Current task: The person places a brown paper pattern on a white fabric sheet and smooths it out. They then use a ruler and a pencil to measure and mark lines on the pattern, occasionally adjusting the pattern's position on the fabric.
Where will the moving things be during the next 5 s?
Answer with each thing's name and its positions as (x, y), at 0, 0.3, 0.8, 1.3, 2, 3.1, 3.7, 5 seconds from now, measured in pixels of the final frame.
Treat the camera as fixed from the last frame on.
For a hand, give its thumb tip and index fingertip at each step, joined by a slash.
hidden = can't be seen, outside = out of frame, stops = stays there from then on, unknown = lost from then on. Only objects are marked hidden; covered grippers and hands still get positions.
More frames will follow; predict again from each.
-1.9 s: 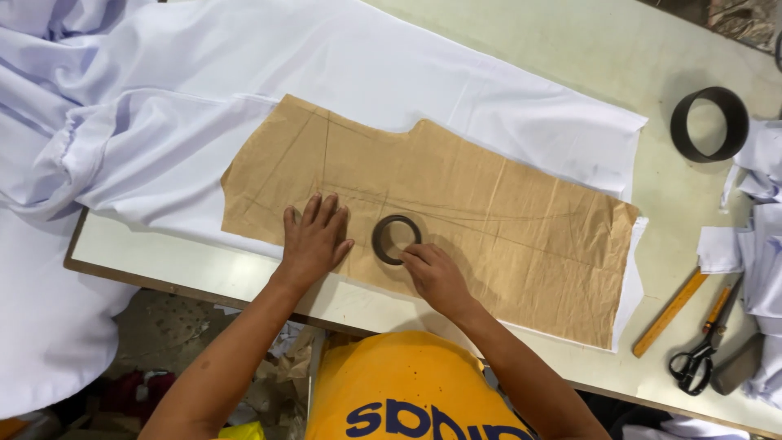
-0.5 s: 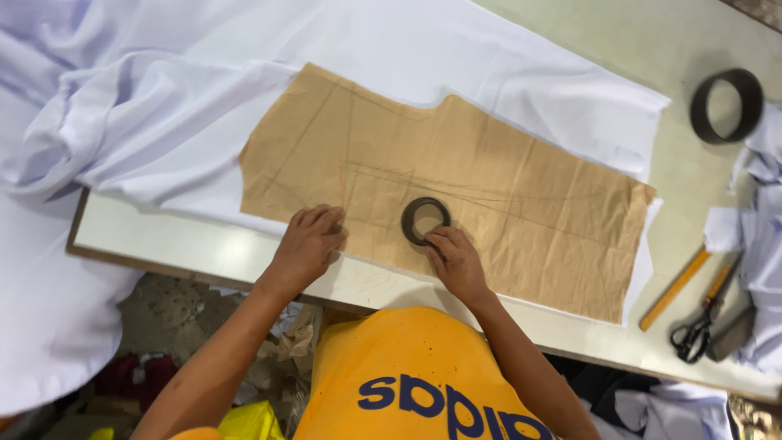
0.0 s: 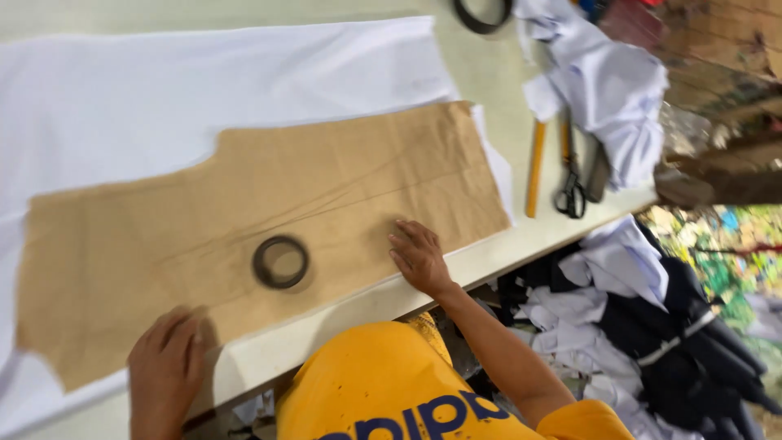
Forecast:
large dark metal ring weight: (483, 10) (483, 10) (483, 10) (483, 10) outside (419, 195) stops
orange-handled pliers: hidden hidden hidden hidden outside outside outside (513, 107)
left hand: (196, 335)/(197, 320) (278, 296)/(278, 281) (439, 258)/(436, 247) (452, 242)/(446, 229) (445, 18)/outside (392, 222)/(367, 210) (366, 235)/(343, 222) (400, 238)/(386, 224)
right hand: (394, 250)/(392, 236) (512, 222)/(516, 208) (508, 223)/(510, 238) (527, 214)/(522, 220) (532, 184)/(539, 171) (581, 21)/(586, 9) (563, 6)/(561, 13) (515, 106)/(519, 91)

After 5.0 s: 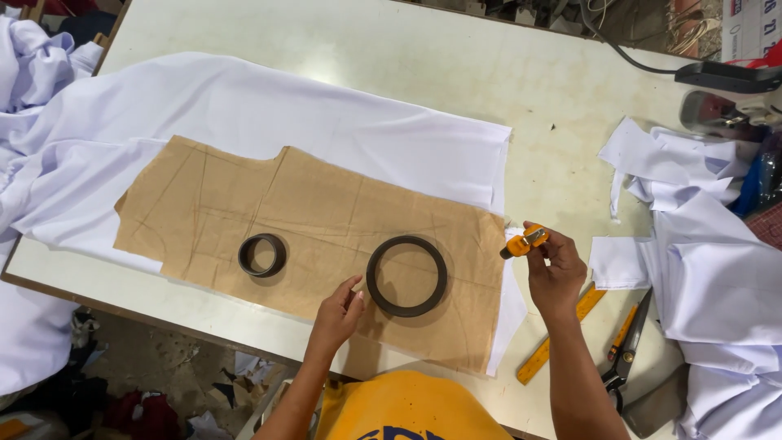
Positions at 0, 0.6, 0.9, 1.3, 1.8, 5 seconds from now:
orange-handled pliers: (524, 242) (524, 258) (515, 263) (514, 268) (513, 274) (744, 173)
left hand: (358, 295)/(360, 278) (366, 293)/(371, 278) (369, 295)/(374, 281) stops
right hand: (531, 243)/(537, 230) (528, 262)/(535, 248) (521, 268)/(525, 255) (519, 274)/(525, 261) (518, 280)/(524, 268) (748, 181)/(749, 187)

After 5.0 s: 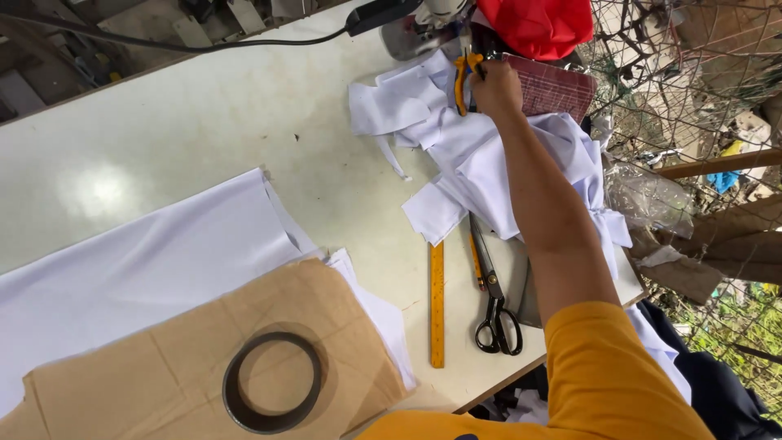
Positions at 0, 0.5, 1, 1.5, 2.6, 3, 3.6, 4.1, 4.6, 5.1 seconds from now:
large dark metal ring weight: (272, 381) (272, 381) (272, 381) (272, 381) (273, 390) (234, 426) (234, 438) stops
yellow ruler: (436, 303) (436, 303) (436, 303) (436, 303) (436, 303) (436, 303) (436, 303) (434, 279) (349, 350) (297, 387)
orange-handled pliers: (467, 73) (460, 99) stops
right hand: (475, 76)/(479, 81) (505, 205)/(507, 198) (425, 395)/(423, 384) (406, 431)/(404, 418) (326, 372)/(328, 345) (326, 373)/(329, 347) (366, 355)/(376, 334) (446, 336)/(452, 309) (396, 374)/(379, 358) (371, 392)/(363, 380)

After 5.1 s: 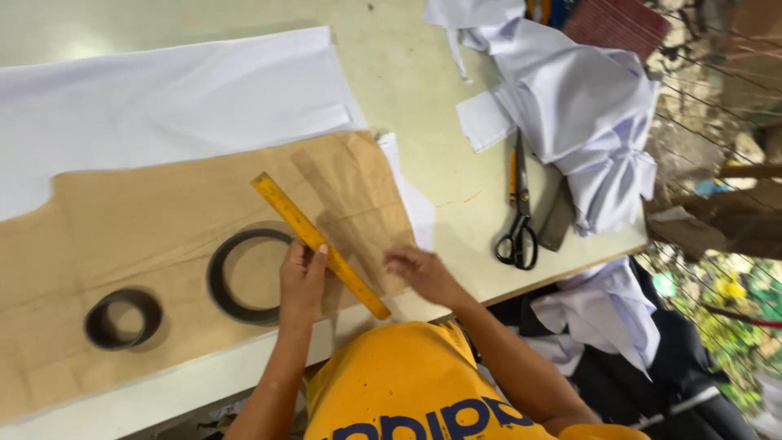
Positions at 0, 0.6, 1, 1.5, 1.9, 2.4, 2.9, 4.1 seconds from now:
yellow ruler: (321, 246) (329, 245) (337, 242) (331, 248) (320, 248) (334, 229) stops
yellow pencil: (513, 177) (513, 177) (471, 192) (441, 192) (455, 196) (451, 192) (412, 161) (384, 165)
left hand: (322, 247)/(321, 238) (323, 240)/(313, 225) (336, 245)/(323, 228) (326, 245)/(317, 231) (321, 243)/(302, 228) (345, 251)/(314, 214) (345, 250)/(314, 209) (344, 242)/(312, 203)
right hand: (394, 261)/(386, 252) (516, 189)/(527, 170) (486, 199)/(484, 193) (454, 215)/(443, 207) (456, 214)/(453, 199) (461, 195)/(456, 189) (426, 166)/(419, 157) (379, 171)/(370, 167)

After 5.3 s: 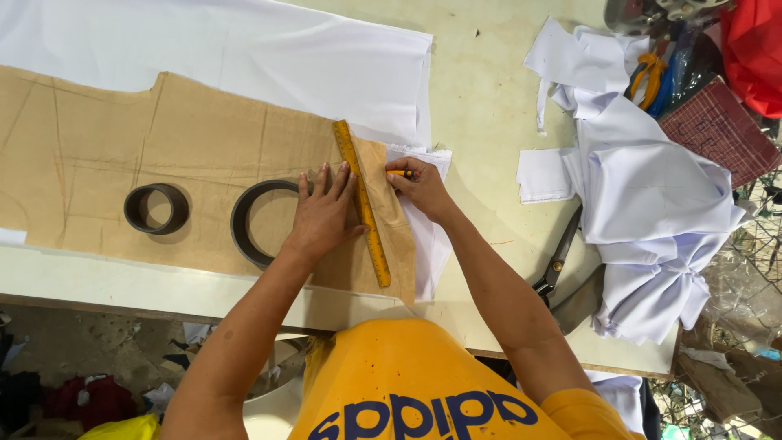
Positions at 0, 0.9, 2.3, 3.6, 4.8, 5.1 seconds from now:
yellow pencil: (400, 172) hidden hidden (425, 215) (435, 244) (434, 243)
left hand: (367, 232)/(354, 176) (368, 234)/(355, 177) (375, 245)/(356, 188) (381, 255)/(361, 199) (386, 271)/(366, 215) (388, 276)/(369, 219)
right hand: (387, 174)/(385, 164) (399, 159)/(394, 167) (402, 185)/(403, 185) (403, 208)/(400, 211) (415, 239)/(411, 238) (415, 238)/(410, 239)

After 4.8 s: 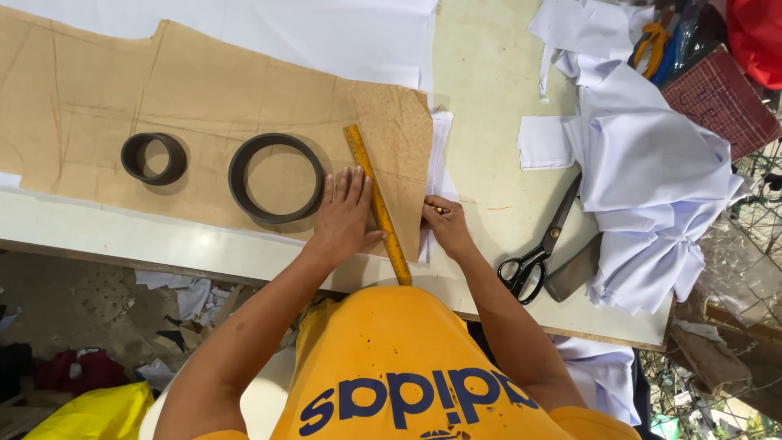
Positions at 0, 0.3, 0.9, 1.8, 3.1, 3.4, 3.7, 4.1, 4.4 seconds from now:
yellow pencil: (436, 209) (436, 208) (437, 239) (435, 242) (437, 248) (436, 254) (433, 265) (434, 267) (420, 291)
left hand: (386, 237)/(368, 180) (388, 241)/(371, 184) (389, 240)/(373, 184) (391, 248)/(378, 192) (389, 253)/(388, 194) stops
right hand: (417, 203)/(412, 203) (417, 203)/(412, 203) (424, 234)/(418, 228) (424, 239)/(418, 233) (429, 245)/(422, 238) (427, 252)/(421, 245) (428, 263)/(421, 257) (427, 265)/(420, 258) (429, 270)/(422, 276)

